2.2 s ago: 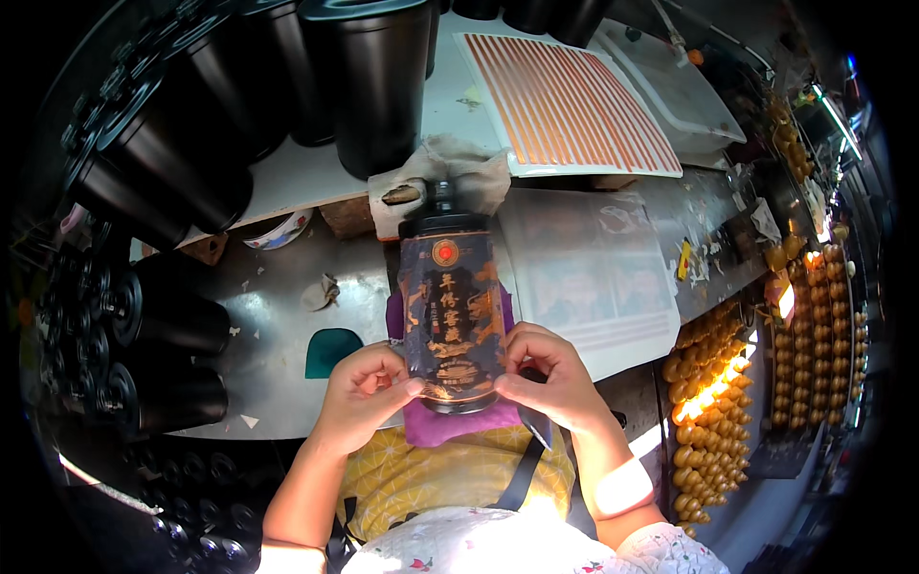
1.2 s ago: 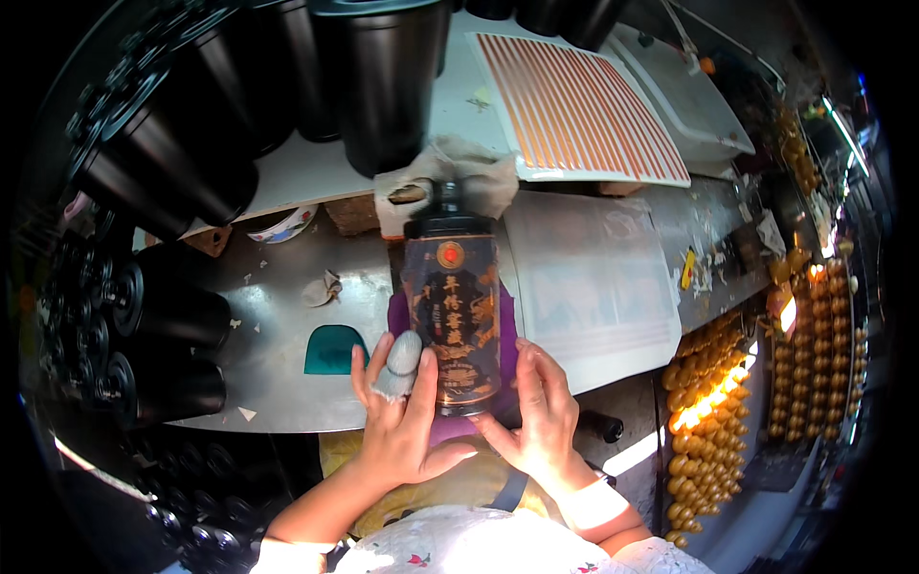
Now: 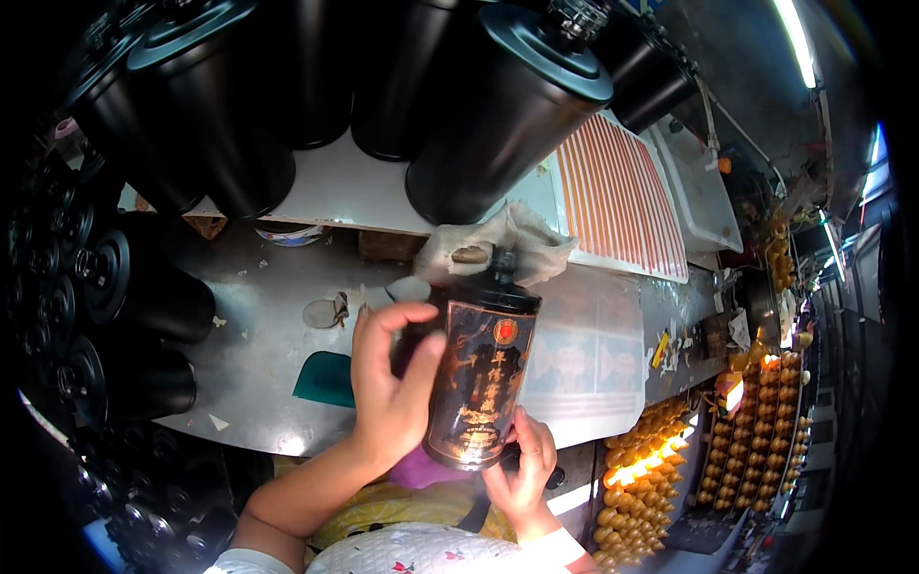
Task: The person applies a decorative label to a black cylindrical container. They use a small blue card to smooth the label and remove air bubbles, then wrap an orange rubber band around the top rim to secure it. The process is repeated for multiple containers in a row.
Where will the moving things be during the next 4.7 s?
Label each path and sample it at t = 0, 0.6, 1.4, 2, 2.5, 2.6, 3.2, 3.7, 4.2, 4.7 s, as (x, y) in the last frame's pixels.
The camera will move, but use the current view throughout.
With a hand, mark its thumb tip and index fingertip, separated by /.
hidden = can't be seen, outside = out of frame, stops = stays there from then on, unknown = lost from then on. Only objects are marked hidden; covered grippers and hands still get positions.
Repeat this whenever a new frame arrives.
dark blue smoothing card: (511, 456) (511, 456) (509, 457) hidden hidden hidden hidden (548, 382) (526, 451) (528, 423)
left hand: (446, 351)/(438, 320) (494, 447)/(480, 341) (498, 429)/(457, 310) (476, 428)/(415, 312) (452, 463)/(403, 354) (458, 474)/(402, 354) (455, 465)/(400, 350) (442, 438)/(421, 346) (447, 441)/(420, 355) (446, 453)/(412, 313)
right hand: (481, 446)/(519, 407) (480, 446)/(519, 408) (475, 449)/(514, 410) (478, 446)/(518, 404) (479, 456)/(516, 420) (480, 458)/(518, 423) (497, 391)/(525, 334) (566, 348)/(548, 331) (513, 415)/(521, 363) (483, 434)/(525, 326)

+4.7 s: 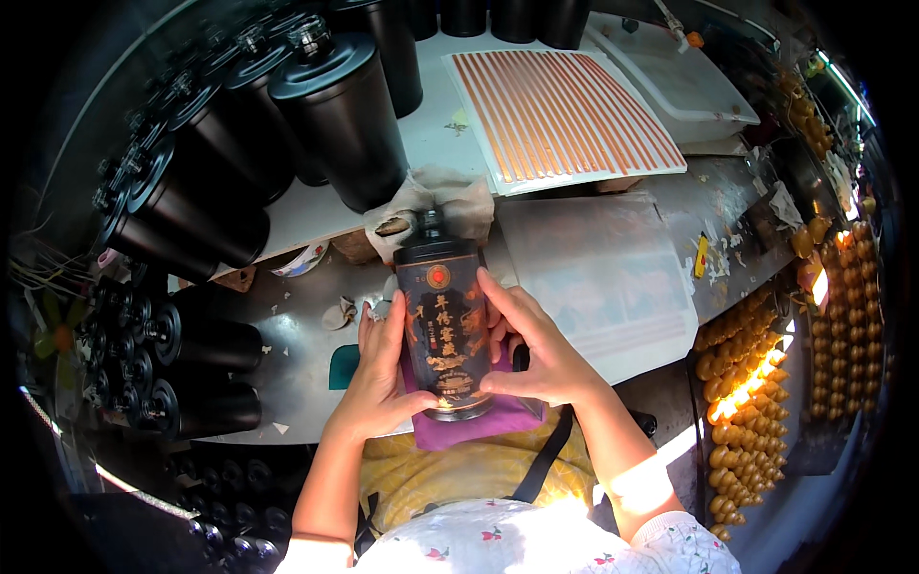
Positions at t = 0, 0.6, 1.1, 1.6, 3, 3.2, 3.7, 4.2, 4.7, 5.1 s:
black cylindrical bottle: (447, 321) (449, 323) (448, 323) (449, 317) (449, 317) (449, 317) (449, 317) (449, 317) (425, 325) (443, 318)
black and gold decorative label: (448, 331) (450, 333) (451, 332) (450, 326) (450, 326) (450, 326) (450, 326) (450, 326) (426, 332) (445, 327)
dark blue smoothing card: (523, 366) (530, 367) (534, 353) hidden (515, 347) (475, 313) (505, 308) (484, 229) (512, 355) (518, 361)
teal rounded scraper: (343, 367) (343, 367) (343, 367) (343, 367) (389, 363) (380, 331) (385, 320) (376, 286) (384, 405) (406, 416)
left hand: (448, 409)/(394, 292) (437, 396)/(392, 290) (427, 401)/(388, 288) (381, 403)/(349, 349) (390, 354)/(374, 331) (393, 328)/(368, 296) (391, 310)/(370, 288) (381, 278)/(363, 256) (428, 414)/(405, 356) (436, 405)/(416, 348)
right hand: (484, 385)/(485, 271) (490, 382)/(487, 271) (503, 350)/(510, 261) (461, 356)/(444, 330) (512, 338)/(536, 334) (479, 318)/(508, 310) (506, 290)/(520, 295) (484, 240)/(500, 226) (500, 364)/(508, 343) (511, 383)/(518, 368)

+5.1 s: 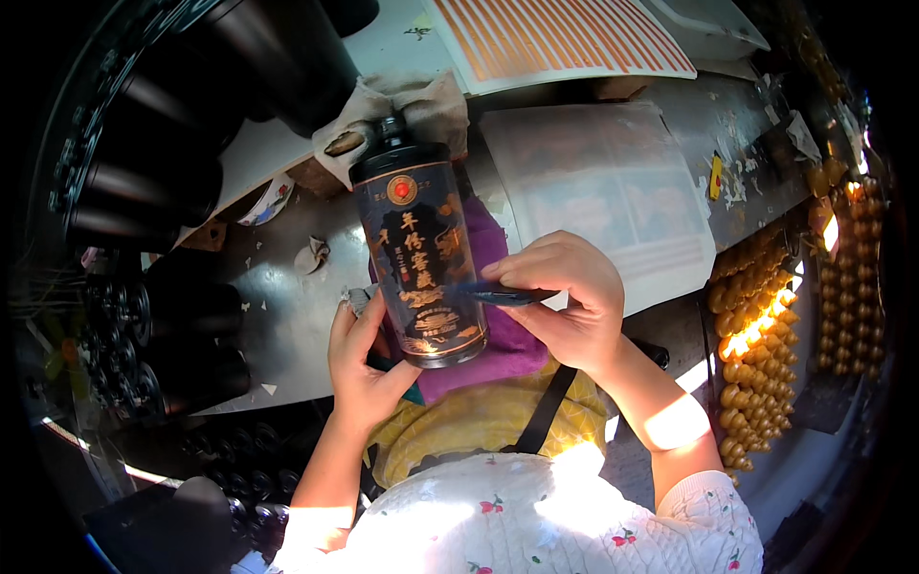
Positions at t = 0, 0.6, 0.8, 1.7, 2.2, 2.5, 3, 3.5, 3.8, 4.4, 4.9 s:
black cylindrical bottle: (419, 251) (444, 245) (448, 242) (460, 243) (453, 248) (459, 246) (455, 245) (424, 260) (415, 267) (439, 264) (448, 268)
black and gold decorative label: (422, 261) (447, 256) (456, 253) (475, 252) (469, 256) (476, 258) (467, 253) (429, 269) (420, 276) (446, 279) (449, 280)
dark blue smoothing card: (505, 296) (467, 378) (476, 347) (399, 142) (458, 175) (369, 166) (589, 119) (675, 116) (681, 92) (751, 61) (542, 29)
teal rounded scraper: (391, 366) (388, 378) (383, 388) hidden hidden (347, 379) (362, 361) (375, 345) (341, 339) (276, 311) (276, 311)
thin orange strip: hidden hidden hidden hidden hidden hidden hidden (638, 21) (631, 13) (602, 35) (394, 248)
left hand: (422, 352)/(392, 289) (434, 354)/(392, 284) (439, 357)/(392, 287) (472, 376)/(404, 294) (458, 319)/(362, 210) (455, 371)/(371, 258) (481, 352)/(388, 257) (419, 353)/(345, 265) (340, 302)/(307, 256) (474, 369)/(373, 269) (466, 338)/(370, 156)
right hand: (500, 323)/(506, 305) (501, 384)/(480, 370) (501, 373)/(481, 361) (408, 164)/(384, 133) (452, 196)/(453, 166) (414, 224)/(384, 198) (493, 384)/(468, 360) (681, 66)/(673, 76) (688, 50)/(686, 55) unknown

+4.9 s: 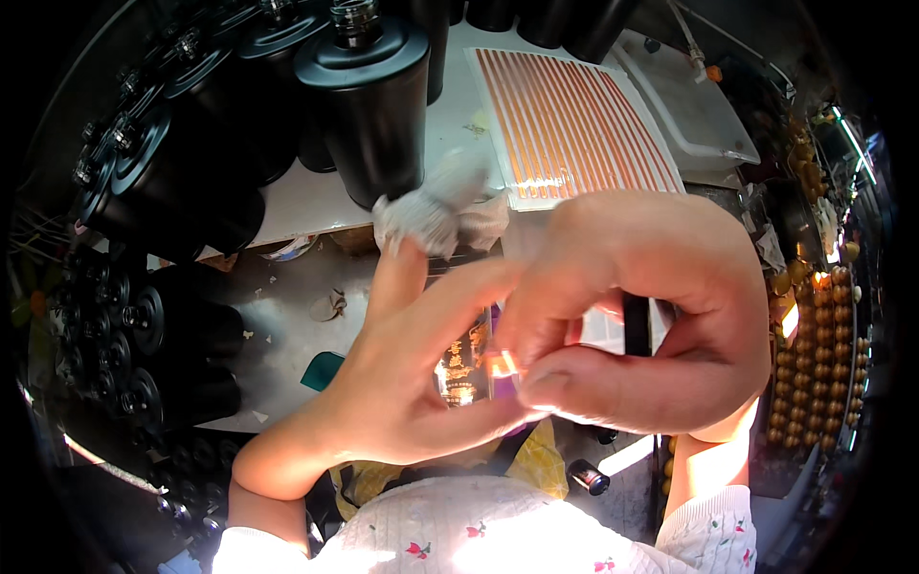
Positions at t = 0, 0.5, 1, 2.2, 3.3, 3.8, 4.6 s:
dark blue smoothing card: (636, 324) (603, 318) (605, 312) (600, 303) (600, 304) (604, 304) (606, 311)
thin orange strip: (501, 364) (468, 276) (473, 270) (483, 276) (489, 275) (496, 274) (499, 269)
left hand: (502, 411)/(464, 278) (381, 302)/(366, 311) (386, 281)/(382, 283) (394, 276)/(392, 279) (447, 362)/(406, 298) (455, 363)/(405, 286) (453, 357)/(419, 279)
right hand: (556, 360)/(575, 331) (586, 244)/(587, 253) (590, 245)/(591, 256) (593, 243)/(596, 255) (600, 241)/(598, 256) (610, 242)/(603, 257) (621, 254)/(610, 266)

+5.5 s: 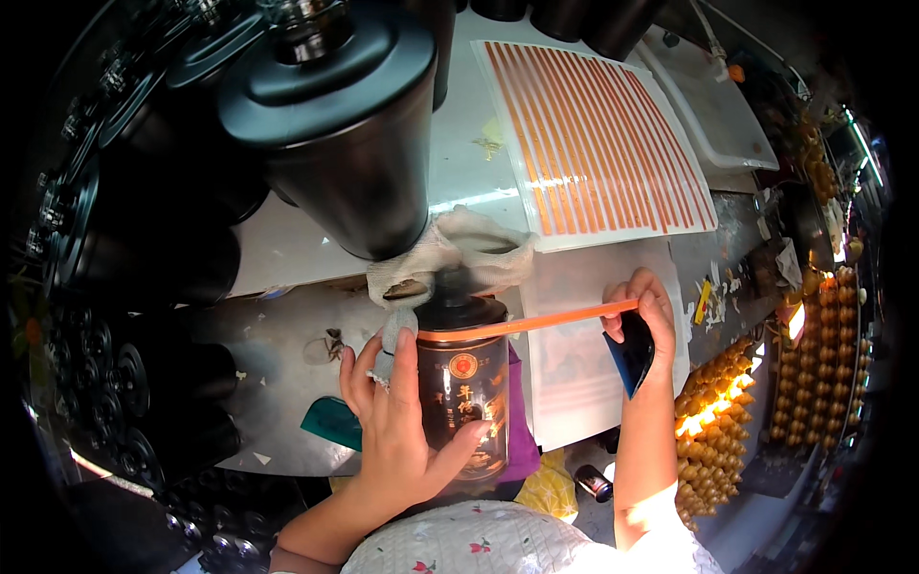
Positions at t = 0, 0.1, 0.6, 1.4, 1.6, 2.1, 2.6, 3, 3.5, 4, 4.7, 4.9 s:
black cylindrical bottle: (462, 387) (462, 387) (461, 390) (448, 384) (454, 383) (462, 388) (462, 386) (461, 387) (459, 389) (457, 390) (435, 389) (444, 390)
black and gold decorative label: (465, 403) (465, 405) (468, 404) (404, 373) hidden hidden hidden hidden hidden hidden hidden hidden
dark blue smoothing card: (630, 352) (630, 351) (632, 354) (605, 391) (585, 415) (553, 428) (613, 434) (612, 395) (608, 387) (601, 384) (552, 380) (545, 362)
thin orange strip: (517, 324) (516, 325) (523, 323) (488, 328) (481, 349) (442, 328) (497, 342) (499, 325) (496, 324) (507, 321) (442, 333) (447, 334)
left hand: (479, 424)/(403, 334) (478, 426)/(394, 336) (470, 427)/(425, 353) (462, 472)/(425, 420) (476, 483)/(413, 397) (485, 427)/(399, 331) (482, 425)/(395, 325) (482, 424)/(396, 326) (481, 426)/(398, 331) (482, 421)/(497, 347) (454, 489)/(383, 393) (473, 448)/(380, 350)
right hand: (651, 294)/(634, 301) (650, 293)/(635, 300) (656, 288)/(635, 300) (587, 309)/(590, 305) (560, 335)/(564, 331) (483, 342)/(495, 321) (602, 363)/(606, 351) (610, 318)/(610, 317) (610, 303)/(604, 305) (594, 311)/(591, 311) (509, 340)/(519, 329) (488, 348)/(503, 316)

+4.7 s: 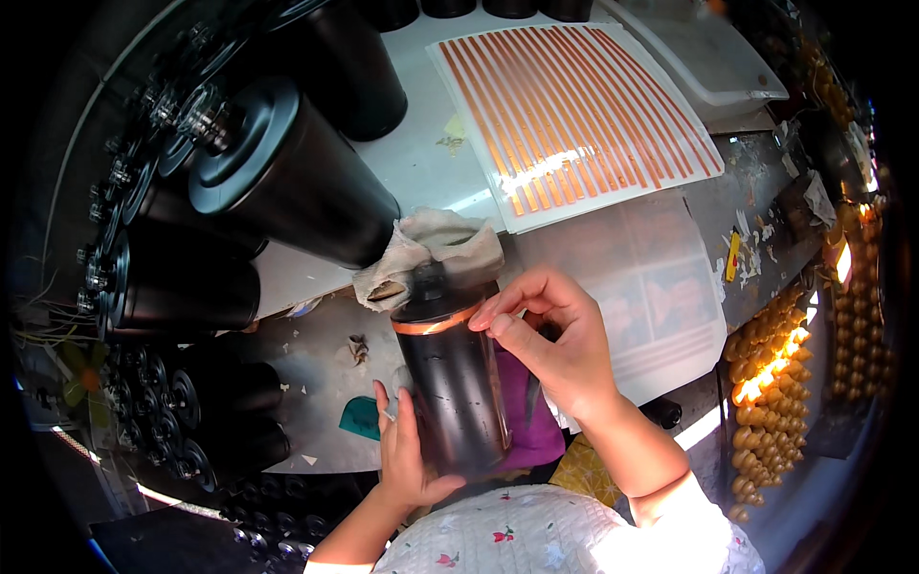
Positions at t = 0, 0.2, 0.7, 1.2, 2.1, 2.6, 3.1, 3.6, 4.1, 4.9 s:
dark blue smoothing card: (540, 359) (528, 341) (511, 337) (516, 329) hidden hidden hidden hidden hidden hidden
left hand: (475, 475)/(400, 386) (485, 433)/(387, 346) (488, 421)/(390, 332) (494, 420)/(394, 328) (476, 424)/(378, 323) (472, 419)/(382, 322) stops
right hand: (489, 323)/(501, 311) (469, 332)/(479, 300) (455, 328)/(466, 317) (461, 319)/(472, 311) (475, 360)/(449, 318) (473, 367)/(444, 331) (470, 365)/(454, 323) (471, 367)/(455, 323) (470, 372)/(444, 332) (464, 381)/(462, 313)

